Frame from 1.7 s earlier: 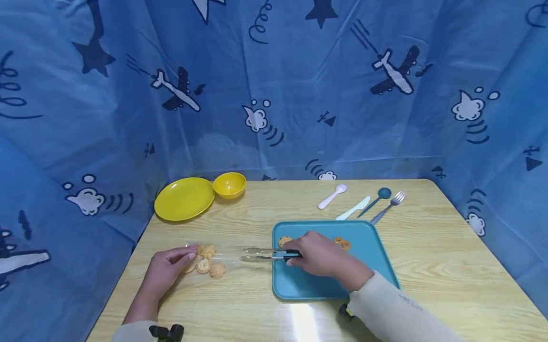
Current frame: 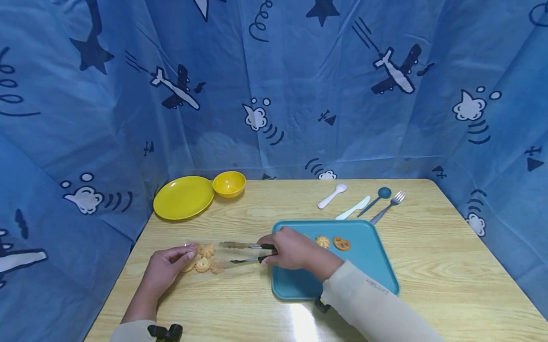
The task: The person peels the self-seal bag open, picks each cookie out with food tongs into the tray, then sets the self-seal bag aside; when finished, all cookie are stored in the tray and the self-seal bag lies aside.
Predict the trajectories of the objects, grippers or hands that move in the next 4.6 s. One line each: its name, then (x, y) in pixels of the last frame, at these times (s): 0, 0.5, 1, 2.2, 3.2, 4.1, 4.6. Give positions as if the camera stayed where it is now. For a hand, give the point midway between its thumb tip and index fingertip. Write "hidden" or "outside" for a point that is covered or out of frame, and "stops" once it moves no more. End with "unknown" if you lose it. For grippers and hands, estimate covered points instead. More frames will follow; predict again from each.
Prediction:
metal food tongs with black grips: (246, 254) (242, 261) (249, 258) (256, 253) (385, 245) (382, 247) (294, 256)
swirl butter cookie: (217, 267) (217, 266) (223, 262) (228, 256) (350, 232) (360, 242) (360, 242)
right hand: (260, 249) (256, 257) (261, 254) (269, 251) (389, 248) (384, 250) (306, 256)

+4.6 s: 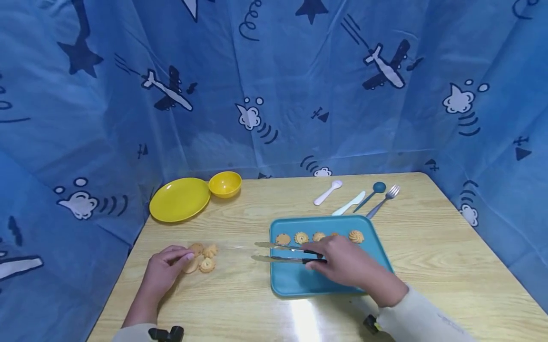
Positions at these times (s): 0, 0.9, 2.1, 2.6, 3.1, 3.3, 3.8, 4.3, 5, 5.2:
metal food tongs with black grips: (291, 253) (261, 249) (233, 251) (235, 251) (249, 254) (246, 255) (255, 255) (291, 250) (326, 268) (323, 264)
star-shaped butter cookie: (210, 251) (210, 251) (210, 251) (211, 252) (222, 254) (221, 254) (228, 254) (262, 245) (293, 262) (294, 264)
right hand: (302, 252) (273, 246) (244, 250) (246, 249) (260, 251) (257, 252) (265, 253) (300, 251) (333, 266) (329, 263)

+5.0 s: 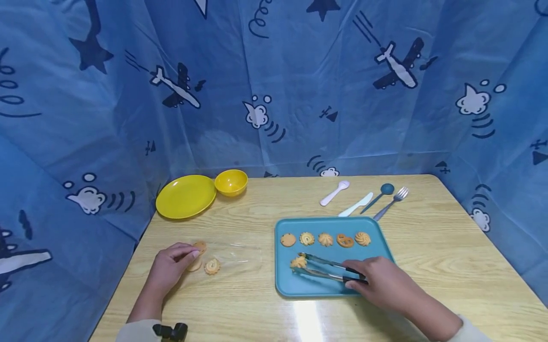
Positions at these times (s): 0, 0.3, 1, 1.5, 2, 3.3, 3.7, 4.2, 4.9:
metal food tongs with black grips: (332, 270) (329, 266) (257, 257) (234, 264) (234, 264) (351, 265) (354, 267) (311, 261) (240, 260)
ring-shaped butter cookie: (211, 266) (211, 266) (211, 266) (211, 266) (210, 268) (318, 257) (320, 262) stops
right hand: (339, 268) (335, 265) (269, 254) (248, 257) (250, 257) (360, 264) (362, 267) (319, 259) (255, 255)

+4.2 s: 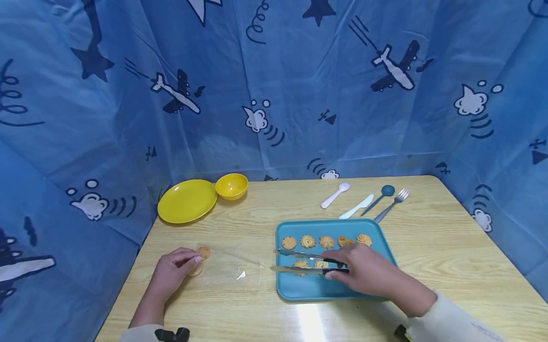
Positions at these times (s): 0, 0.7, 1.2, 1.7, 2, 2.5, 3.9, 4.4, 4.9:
metal food tongs with black grips: (312, 263) (241, 263) (225, 263) (222, 266) (220, 264) (226, 266) (278, 261) (328, 255) (373, 264)
clear self-seal bag: (227, 268) (226, 265) (220, 264) (217, 264) (215, 262) (218, 265) (227, 264) (232, 267) (237, 265)
smooth round cookie: (196, 270) (196, 270) (196, 270) (196, 270) (196, 270) (201, 267) (249, 257) (293, 248) (338, 256)
right hand: (320, 261) (256, 258) (241, 258) (236, 260) (233, 260) (241, 261) (291, 259) (335, 255) (382, 265)

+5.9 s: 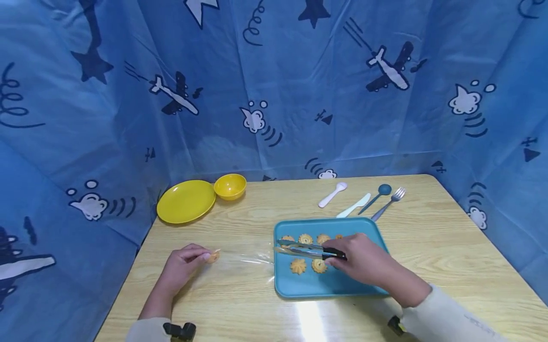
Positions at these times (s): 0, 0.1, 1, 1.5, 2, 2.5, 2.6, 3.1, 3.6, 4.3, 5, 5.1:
metal food tongs with black grips: (312, 251) (301, 252) (239, 256) (234, 253) (235, 253) (230, 254) (232, 254) (233, 254) (234, 256) (241, 256) stops
clear self-seal bag: (236, 264) (236, 264) (229, 264) (224, 264) (226, 263) (225, 261) (224, 262) (225, 264) stops
golden-brown scalloped cookie: (213, 256) (213, 256) (213, 256) (213, 256) (213, 256) (213, 256) (213, 256) (213, 256) (213, 256) (202, 253) (208, 258) (207, 256)
right hand: (321, 251) (313, 250) (254, 255) (247, 254) (248, 253) (245, 253) (247, 254) (246, 254) (249, 258) (254, 254) stops

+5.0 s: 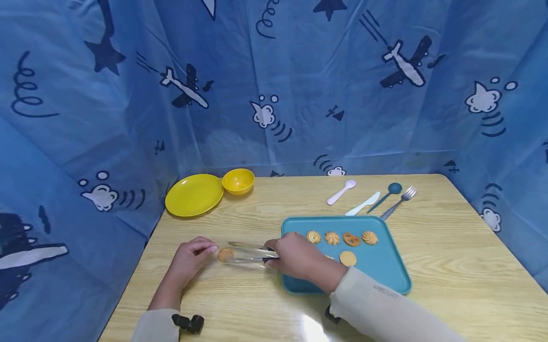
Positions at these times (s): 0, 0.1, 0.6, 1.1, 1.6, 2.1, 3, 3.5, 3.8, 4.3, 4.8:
metal food tongs with black grips: (253, 254) (250, 254) (270, 256) (269, 255) (265, 257) (266, 258) (358, 254) (406, 267) (407, 269) (406, 269) (457, 229)
golden-brown scalloped cookie: (226, 255) (226, 254) (243, 256) (243, 254) (239, 256) (242, 257) (325, 246) (370, 255) (370, 257) stops
right hand: (267, 253) (264, 254) (282, 254) (281, 253) (278, 255) (279, 256) (366, 256) (412, 271) (413, 274) (414, 271) (459, 235)

